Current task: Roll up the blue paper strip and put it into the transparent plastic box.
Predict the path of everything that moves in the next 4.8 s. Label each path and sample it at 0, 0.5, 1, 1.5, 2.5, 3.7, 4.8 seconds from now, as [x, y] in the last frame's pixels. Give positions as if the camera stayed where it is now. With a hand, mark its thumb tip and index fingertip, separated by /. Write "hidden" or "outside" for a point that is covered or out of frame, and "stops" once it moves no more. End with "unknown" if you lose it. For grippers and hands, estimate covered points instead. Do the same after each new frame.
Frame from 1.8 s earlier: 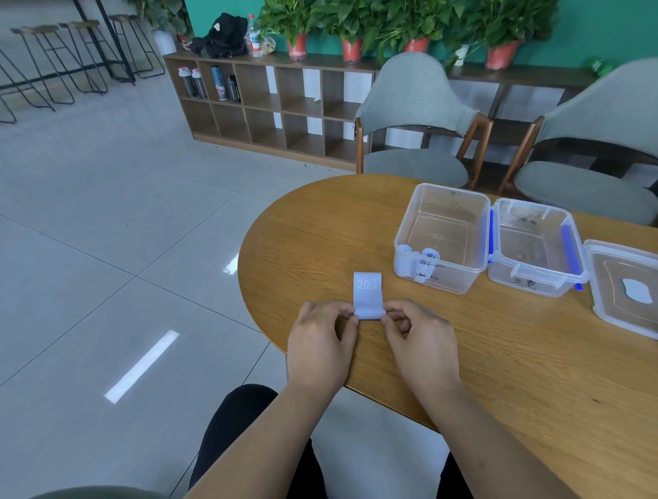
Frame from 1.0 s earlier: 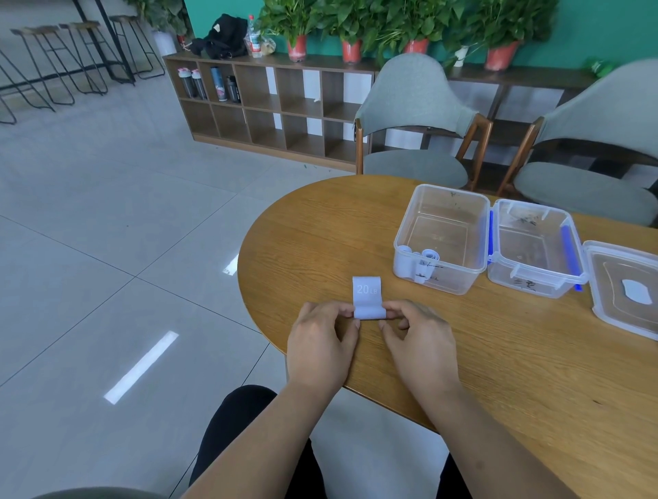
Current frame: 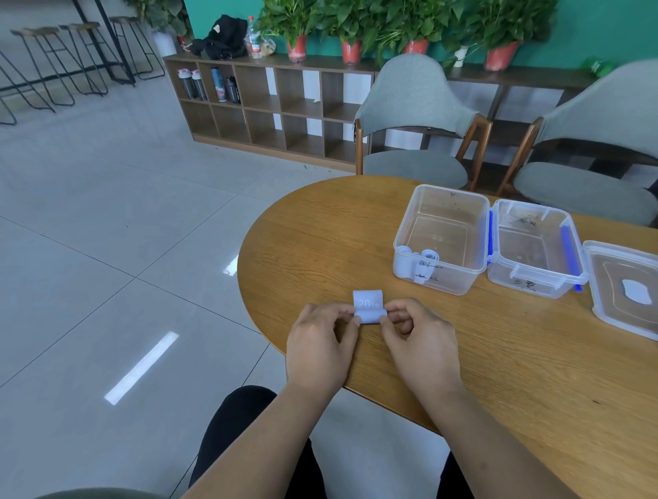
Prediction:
blue paper strip: [369, 308] [370, 309] [371, 311] [372, 313] [370, 306] [410, 302] [452, 255]
left hand: [356, 319]/[355, 312] [355, 320]/[355, 310] [355, 323]/[356, 313] [356, 324]/[356, 315] [357, 320]/[356, 302] [408, 307]/[405, 286] [445, 259]/[449, 249]
right hand: [384, 320]/[385, 310] [385, 321]/[382, 305] [385, 321]/[384, 309] [384, 320]/[386, 308] [379, 318]/[381, 294] [427, 305]/[419, 291] [459, 255]/[452, 241]

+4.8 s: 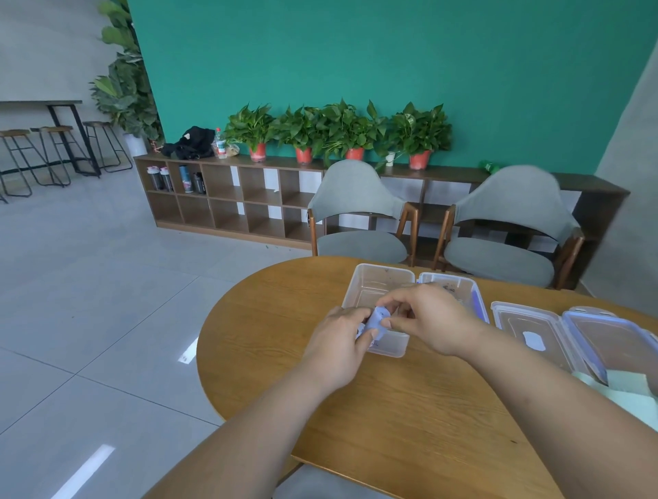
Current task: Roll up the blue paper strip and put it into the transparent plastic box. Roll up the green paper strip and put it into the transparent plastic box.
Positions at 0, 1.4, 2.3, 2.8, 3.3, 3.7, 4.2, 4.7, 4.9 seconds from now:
blue paper strip: [377, 322] [381, 338] stops
left hand: [374, 326]/[377, 317] [369, 331]/[372, 313] [368, 332]/[372, 312] [368, 331]/[373, 312] [368, 332]/[371, 312] [367, 331]/[372, 311] [395, 335]/[403, 314] [500, 392]/[505, 366] [548, 418]/[554, 391]
right hand: [383, 322]/[377, 311] [394, 323]/[381, 326] [395, 323]/[383, 319] [388, 325]/[379, 320] [388, 325]/[380, 316] [394, 315]/[382, 310] [430, 314]/[416, 311] [535, 374]/[526, 368] [590, 400]/[576, 393]

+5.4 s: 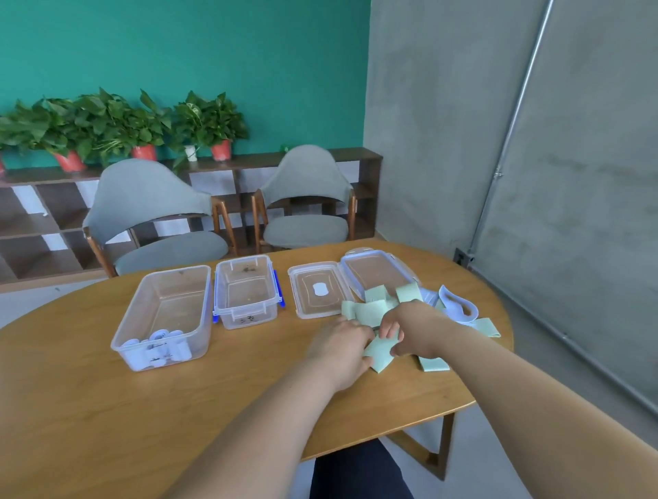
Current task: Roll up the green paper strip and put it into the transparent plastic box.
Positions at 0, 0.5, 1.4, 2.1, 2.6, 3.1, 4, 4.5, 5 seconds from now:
green paper strip: [381, 352] [372, 351] [341, 295] [167, 325] [24, 416] [44, 405] [70, 411] [67, 414] [65, 414]
left hand: [373, 353]/[372, 334] [365, 361]/[366, 349] [293, 255]/[292, 250] [134, 275]/[133, 273] outside outside [41, 435]/[46, 406] [59, 462]/[52, 430] [64, 472]/[56, 444]
right hand: [394, 352]/[385, 340] [385, 344]/[382, 350] [320, 248]/[316, 248] [174, 255]/[174, 254] [16, 314]/[23, 304] [49, 329]/[49, 326] [90, 412]/[83, 394] [97, 444]/[88, 427] [99, 450]/[92, 440]

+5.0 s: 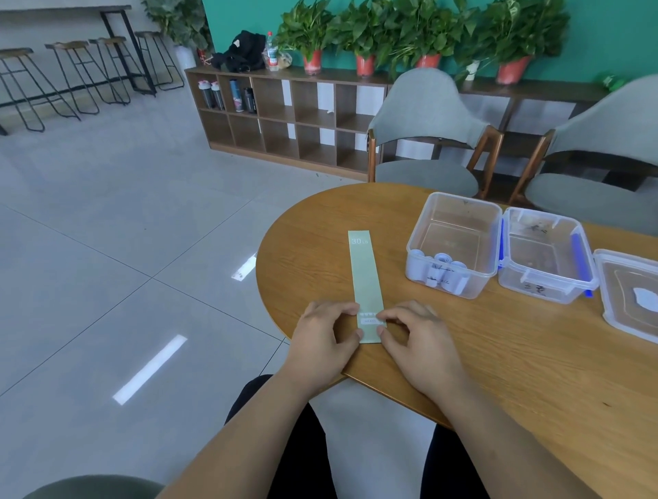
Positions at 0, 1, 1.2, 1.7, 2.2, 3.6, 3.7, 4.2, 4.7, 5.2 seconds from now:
left hand: [359, 330]/[359, 306] [359, 342]/[364, 337] [360, 338]/[363, 334] [360, 333]/[362, 330] [360, 331]/[362, 327] [364, 329]/[365, 327] [363, 329]/[364, 328] [362, 329]/[364, 323] [363, 332]/[363, 329] [364, 330]/[365, 323]
right hand: [381, 329]/[378, 318] [382, 343]/[380, 337] [382, 341]/[380, 337] [382, 334]/[380, 330] [382, 338]/[381, 334] [384, 332]/[385, 329] [384, 332]/[386, 331] [386, 332]/[385, 327] [388, 333]/[387, 331] [389, 331]/[388, 322]

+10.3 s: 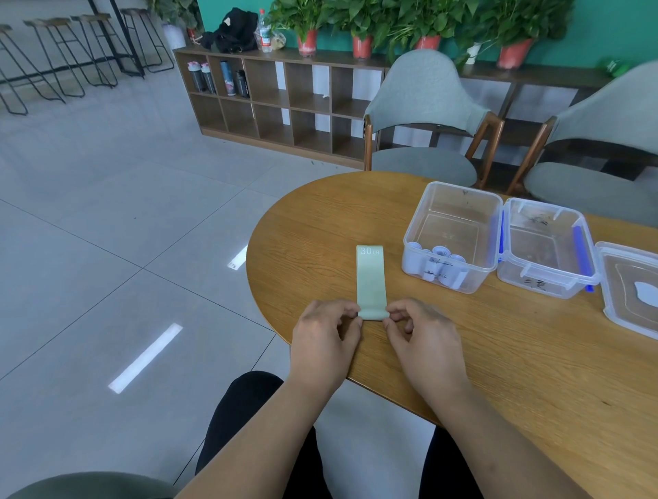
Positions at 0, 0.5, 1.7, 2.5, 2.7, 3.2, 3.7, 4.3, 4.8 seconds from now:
green paper strip: [371, 283] [370, 283] [371, 288] [371, 289] [371, 290] [371, 291] [372, 293] stops
right hand: [388, 321]/[388, 311] [389, 322]/[387, 307] [392, 320]/[389, 310] [390, 320]/[387, 303] [392, 320]/[387, 303] [388, 320]/[388, 303] [389, 319]/[388, 307] [390, 317]/[390, 305] [389, 320]/[389, 296]

